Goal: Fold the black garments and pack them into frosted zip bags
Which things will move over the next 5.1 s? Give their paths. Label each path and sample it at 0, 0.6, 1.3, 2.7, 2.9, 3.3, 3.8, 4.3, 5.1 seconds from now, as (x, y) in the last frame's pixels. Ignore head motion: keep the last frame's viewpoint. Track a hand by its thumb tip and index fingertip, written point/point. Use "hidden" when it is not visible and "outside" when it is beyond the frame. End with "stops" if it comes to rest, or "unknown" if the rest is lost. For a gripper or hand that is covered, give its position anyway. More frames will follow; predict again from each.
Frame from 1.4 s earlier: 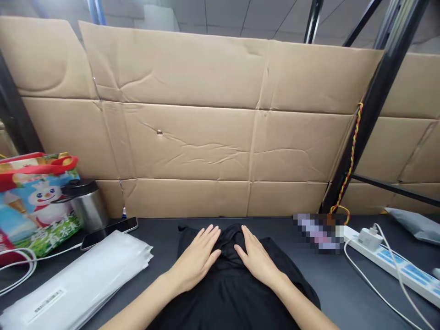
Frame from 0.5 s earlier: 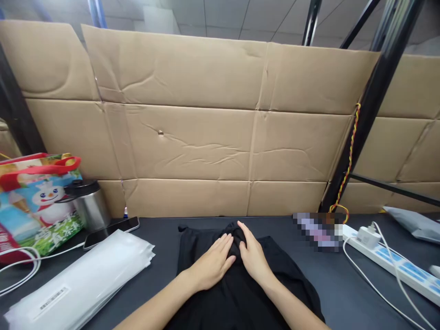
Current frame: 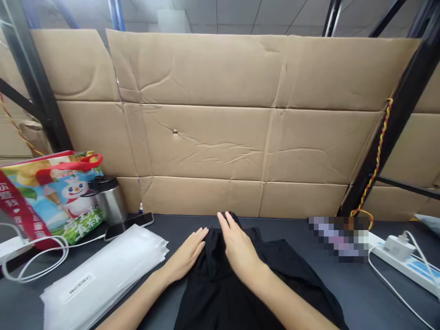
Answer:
black garment: (219, 246) (219, 245) (216, 245) (243, 228) (243, 230) (222, 262) (222, 259) (217, 262) (221, 257)
frosted zip bag: (104, 272) (104, 272) (104, 272) (201, 239) (210, 240) (210, 237) (205, 236) (205, 237) (207, 235)
left hand: (204, 244)/(211, 231) (202, 244)/(208, 231) (201, 246)/(206, 231) (213, 249)/(219, 242) (224, 255)/(231, 251) (220, 237)/(220, 246) (221, 238)/(221, 244) (220, 236)/(221, 244) (223, 239)/(227, 241)
right hand: (234, 239)/(219, 214) (204, 257)/(211, 231) (217, 262)/(222, 232) (249, 239)/(241, 223) (254, 244)/(243, 226) (242, 280)/(219, 273) (224, 274)/(206, 256) (219, 274)/(199, 259) (241, 257)/(232, 245)

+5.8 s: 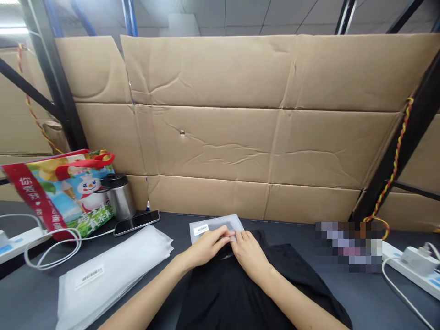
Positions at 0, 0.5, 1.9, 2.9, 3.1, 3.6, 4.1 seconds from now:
black garment: (223, 244) (223, 232) (230, 232) (227, 233) (226, 234) (224, 230) hidden
frosted zip bag: (217, 233) (220, 235) (223, 234) (225, 233) (225, 232) (223, 230) (282, 231)
left hand: (229, 238)/(232, 240) (211, 247)/(221, 236) (230, 248)/(232, 244) (213, 244)/(219, 231) (223, 237)/(228, 225) (222, 239)/(226, 228) (225, 271)/(232, 248)
right hand: (237, 243)/(231, 238) (243, 245)/(232, 239) (257, 244)/(246, 237) (253, 245)/(241, 230) (238, 249)/(227, 227) (233, 244)/(226, 230) (292, 237)/(283, 234)

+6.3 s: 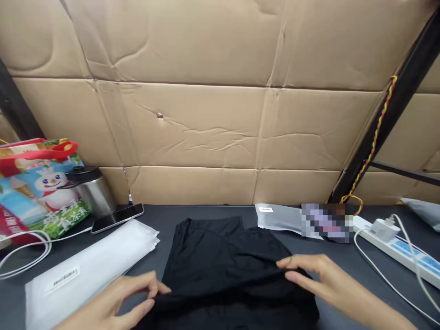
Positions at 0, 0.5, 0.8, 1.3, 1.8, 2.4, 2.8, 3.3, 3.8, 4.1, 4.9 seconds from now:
black garment: (227, 284) (227, 235) (224, 237) (229, 236) (236, 234) (209, 239) (210, 241) (222, 237) (223, 237) (204, 239) (209, 241)
left hand: (154, 292)/(158, 288) (187, 210)/(187, 210) (196, 239)/(203, 223) (256, 253)/(255, 226) (219, 234)/(224, 221) (186, 243)/(194, 228) (189, 242)/(196, 225) (243, 250)/(245, 228) (211, 237)/(215, 219) (182, 237)/(192, 225) (181, 239)/(192, 225)
right hand: (290, 275)/(279, 265) (262, 211)/(260, 211) (255, 240)/(248, 224) (281, 250)/(265, 228) (290, 232)/(271, 217) (238, 237)/(225, 220) (239, 239)/(234, 223) (252, 225)/(249, 214) (249, 232)/(241, 209) (223, 235)/(203, 214) (231, 255)/(207, 244)

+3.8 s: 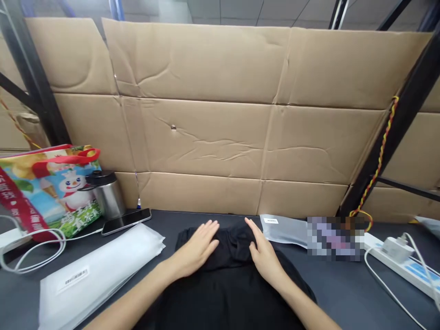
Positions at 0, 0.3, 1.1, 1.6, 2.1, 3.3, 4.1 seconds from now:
black garment: (228, 246) (211, 246) (217, 248) (219, 249) (222, 248) hidden (218, 263)
frosted zip bag: (100, 270) (100, 270) (100, 270) (100, 270) (106, 264) (174, 249) (211, 239)
left hand: (217, 245)/(221, 227) (188, 244)/(198, 231) (187, 245)/(198, 232) (189, 246)/(198, 233) (115, 285)/(123, 253) (176, 261)/(184, 253) (214, 235)/(219, 239)
right hand: (255, 243)/(246, 219) (229, 244)/(210, 221) (236, 265)/(213, 251) (220, 260)/(221, 237) (226, 258)/(221, 239) unknown

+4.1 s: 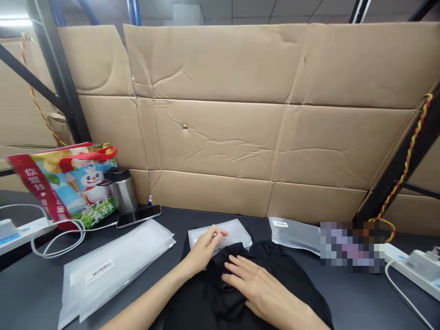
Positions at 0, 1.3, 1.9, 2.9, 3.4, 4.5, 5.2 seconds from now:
black garment: (227, 262) (222, 249) (222, 244) (227, 243) (226, 240) (220, 241) (222, 242)
left hand: (223, 234)/(227, 239) (234, 241)/(233, 250) (223, 265)/(232, 244) (216, 255)/(229, 243) (213, 265)/(227, 253) (248, 258)/(253, 257) (214, 251)/(223, 235)
right hand: (250, 293)/(224, 278) (232, 248)/(228, 235) (238, 256)/(232, 250) (262, 252)/(247, 244) (260, 247)/(257, 254) (261, 251)/(254, 251) (237, 259)/(227, 232)

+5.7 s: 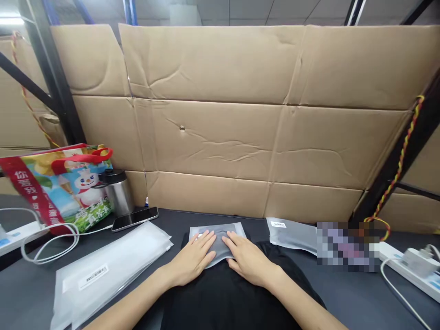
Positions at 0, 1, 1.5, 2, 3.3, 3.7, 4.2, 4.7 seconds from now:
black garment: (232, 299) (232, 299) (232, 299) (221, 305) (226, 255) (227, 254) (213, 253) (200, 255)
frosted zip bag: (218, 243) (293, 231) stops
left hand: (213, 253)/(219, 236) (196, 255)/(197, 235) outside/(192, 329) (150, 315)/(160, 305) (277, 288)/(274, 252) (270, 253)/(275, 245) (185, 249)/(194, 238) (184, 251)/(193, 239)
right hand: (227, 258)/(221, 238) (280, 244)/(287, 224) outside/(252, 315) (284, 303)/(276, 299) (277, 241)/(270, 228) (284, 259)/(265, 234) (263, 235)/(240, 232) (213, 265)/(212, 242)

